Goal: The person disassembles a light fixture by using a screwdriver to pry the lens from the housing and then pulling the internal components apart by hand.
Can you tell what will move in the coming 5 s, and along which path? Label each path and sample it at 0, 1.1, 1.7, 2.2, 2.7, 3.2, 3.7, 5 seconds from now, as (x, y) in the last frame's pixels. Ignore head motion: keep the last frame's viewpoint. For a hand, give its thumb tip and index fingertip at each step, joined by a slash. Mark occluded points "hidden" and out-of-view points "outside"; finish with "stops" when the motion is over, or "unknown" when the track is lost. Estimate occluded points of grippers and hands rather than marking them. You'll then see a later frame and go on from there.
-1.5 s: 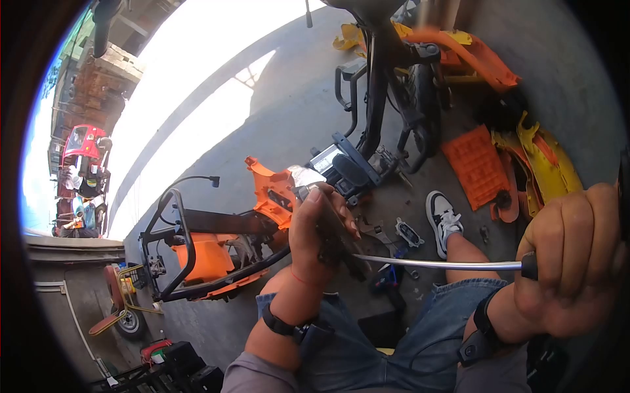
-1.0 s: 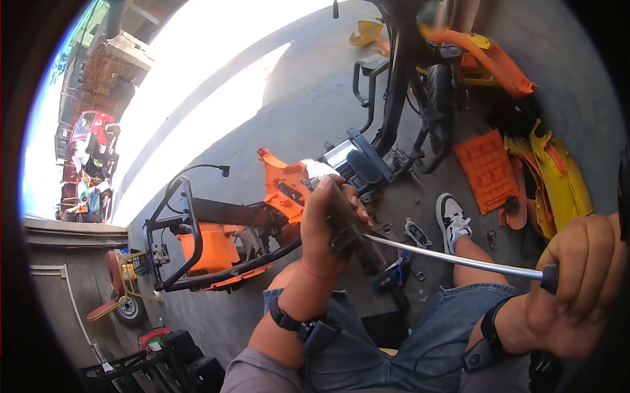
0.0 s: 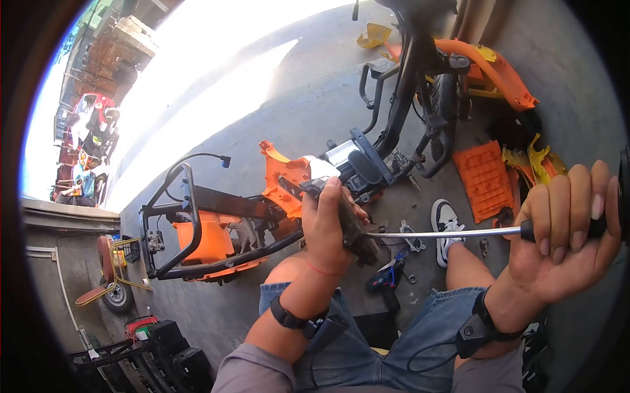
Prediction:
long screwdriver with black handle: (492, 232) (487, 231) (491, 229) (493, 241) (492, 261) (483, 244) (482, 252) (478, 224)
dark flat light fixture: (348, 220) (344, 221) (343, 218) (341, 213) (339, 214) (342, 217) (339, 216) (327, 210)
left hand: (332, 181)/(341, 185) (320, 180)/(330, 184) (319, 181)/(328, 186) (319, 189)/(319, 187) (316, 187)/(324, 186) (329, 181)/(341, 186) (316, 179)/(328, 181) (303, 172)/(314, 179)
right hand: (611, 178)/(595, 203) (612, 191)/(593, 215) (609, 183)/(591, 215) (616, 205)/(593, 237) (617, 203)/(593, 239) (610, 189)/(589, 223) (610, 193)/(588, 227) (591, 202)/(574, 222)

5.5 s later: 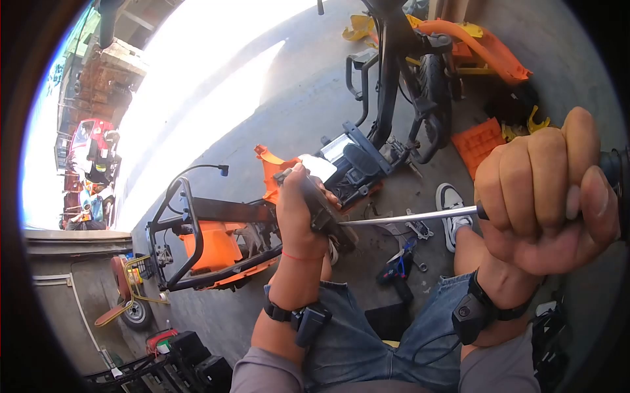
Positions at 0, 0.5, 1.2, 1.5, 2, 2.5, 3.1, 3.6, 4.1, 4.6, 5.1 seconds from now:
long screwdriver with black handle: (458, 211) (440, 245) (455, 188) (444, 231) (450, 264) (435, 256) (417, 248) (400, 268) (389, 332) (394, 366) outside
dark flat light fixture: (320, 208) (330, 206) (320, 203) (327, 214) (365, 238) (377, 252) (377, 234) (373, 216) (370, 209) (368, 216) (369, 215)
left hand: (295, 166)/(309, 173) (314, 167)/(320, 169) (289, 177)/(291, 177) (302, 174)/(315, 184) (359, 203)/(342, 198) (374, 231)/(368, 220) (371, 211)/(372, 211) (391, 220)/(372, 214) (381, 213)/(368, 211) (375, 219)/(359, 211) (375, 227)/(360, 208)
right hand: (601, 179)/(579, 195) (584, 267)/(566, 259) (556, 112)/(549, 147) (573, 199)/(559, 199) (552, 185)/(538, 215) (495, 196)/(480, 226) (477, 185)/(461, 226) (446, 223)/(435, 231) (476, 345)/(480, 270) outside/(491, 392) unknown

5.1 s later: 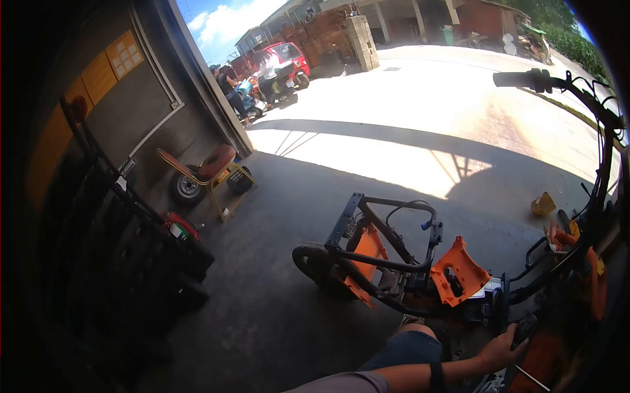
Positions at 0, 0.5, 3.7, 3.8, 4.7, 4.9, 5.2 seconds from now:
long screwdriver with black handle: (541, 385) (547, 373) hidden hidden hidden hidden hidden
dark flat light fixture: (523, 332) (520, 317) hidden (511, 342) (512, 351) (511, 345) (517, 332)
left hand: (525, 338)/(517, 326) (525, 322)/(517, 312) unknown

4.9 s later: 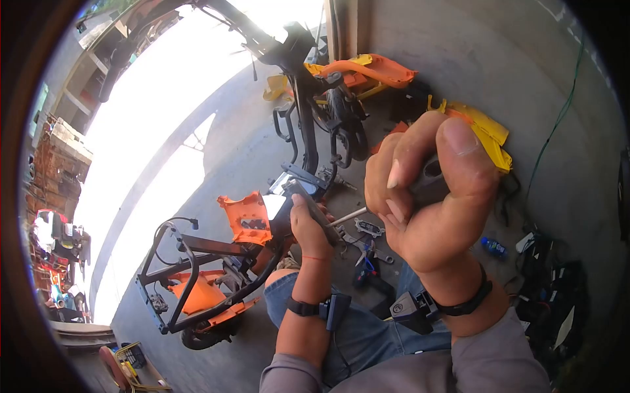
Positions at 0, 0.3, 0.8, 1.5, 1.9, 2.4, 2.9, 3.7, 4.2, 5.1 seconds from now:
long screwdriver with black handle: (360, 211) (367, 213) (453, 179) (433, 214) (431, 206) (402, 206) (395, 229) (382, 234) (373, 220) (429, 201)
dark flat light fixture: (315, 213) (297, 206) (316, 188) hidden hidden (337, 213) (333, 210) (319, 210) (321, 207) (313, 208)
left hand: (291, 194)/(314, 198) (279, 203)/(293, 202) (309, 190)/(329, 188) (322, 193)/(339, 201) (335, 196)/(349, 208) (330, 194)/(344, 208) (318, 189)/(332, 201) (295, 188)/(318, 198) (303, 187)/(318, 196) (329, 191)/(346, 198)
right hand: (462, 117)/(405, 170) (475, 163)/(416, 187) (469, 218)/(405, 227) (429, 300)/(369, 256) (425, 272)/(373, 246) (427, 125)/(407, 180) (450, 229)/(429, 230) (514, 208)/(446, 231) (475, 142)/(427, 186) (439, 250)/(398, 242)

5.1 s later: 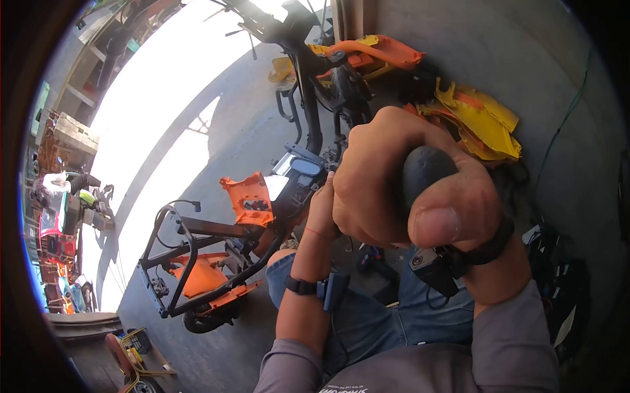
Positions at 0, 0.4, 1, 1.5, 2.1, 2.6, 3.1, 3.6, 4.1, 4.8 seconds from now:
long screwdriver with black handle: (425, 172) (391, 191) (438, 259) (439, 237) (401, 238) (358, 230) (357, 230) (347, 245) (349, 236) (346, 245)
dark flat light fixture: (312, 188) (309, 189) (345, 200) (347, 194) (314, 194) (313, 193) (316, 192) (307, 196) (310, 194) (312, 191)
left hand: (329, 170)/(348, 178) (287, 171)/(303, 176) (340, 174)/(349, 193) (341, 171)/(353, 184) (295, 174)/(318, 180) (295, 174)/(316, 180) (300, 173)/(318, 181) (288, 180)/(308, 180) (284, 188)/(305, 182) (293, 180)/(312, 179)
right hand: (434, 236)/(390, 224) (502, 126)/(461, 160) (442, 334)/(420, 289) (423, 298)/(399, 284) (540, 334)/(493, 312) (499, 305)/(445, 291) (473, 309)/(440, 294) (426, 335)/(406, 316) (447, 341)/(409, 303) (435, 354)/(406, 328)

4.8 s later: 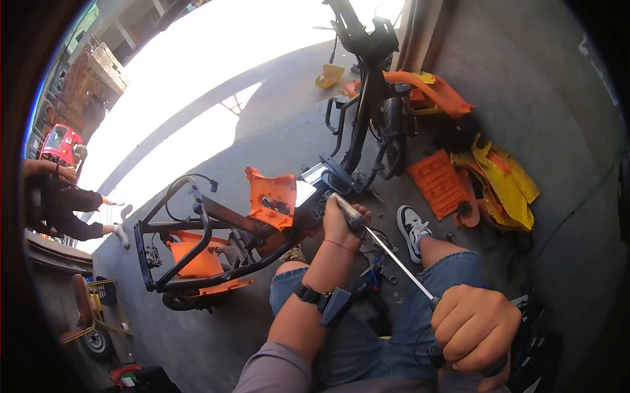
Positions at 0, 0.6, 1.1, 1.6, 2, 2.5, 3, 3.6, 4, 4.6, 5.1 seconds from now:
long screwdriver with black handle: (421, 288) (399, 288) (398, 297) (405, 281) (410, 280) (412, 281) (417, 279) (422, 273) (434, 259) (448, 224) (438, 230)
dark flat light fixture: (348, 213) (340, 204) (349, 207) (340, 208) (341, 208) (340, 203) (340, 201) (338, 198) (336, 196) (353, 205) (352, 205)
left hand: (333, 196)/(351, 201) (321, 190)/(343, 194) (340, 189)/(355, 198) (323, 193)/(345, 199) (326, 194)/(344, 199) (329, 191)/(344, 195) (326, 188)/(341, 191) (315, 181)/(343, 182) (318, 181)/(337, 179) (363, 215)/(357, 189) (361, 214)/(356, 189)
right hand: (480, 383)/(458, 364) outside/(436, 372) outside/(439, 375) outside/(445, 359) (483, 386)/(459, 349) (483, 390)/(458, 356) (490, 388)/(466, 353) (499, 362)/(478, 340) (524, 335)/(501, 321) (556, 253)/(528, 254) (549, 266)/(517, 265)

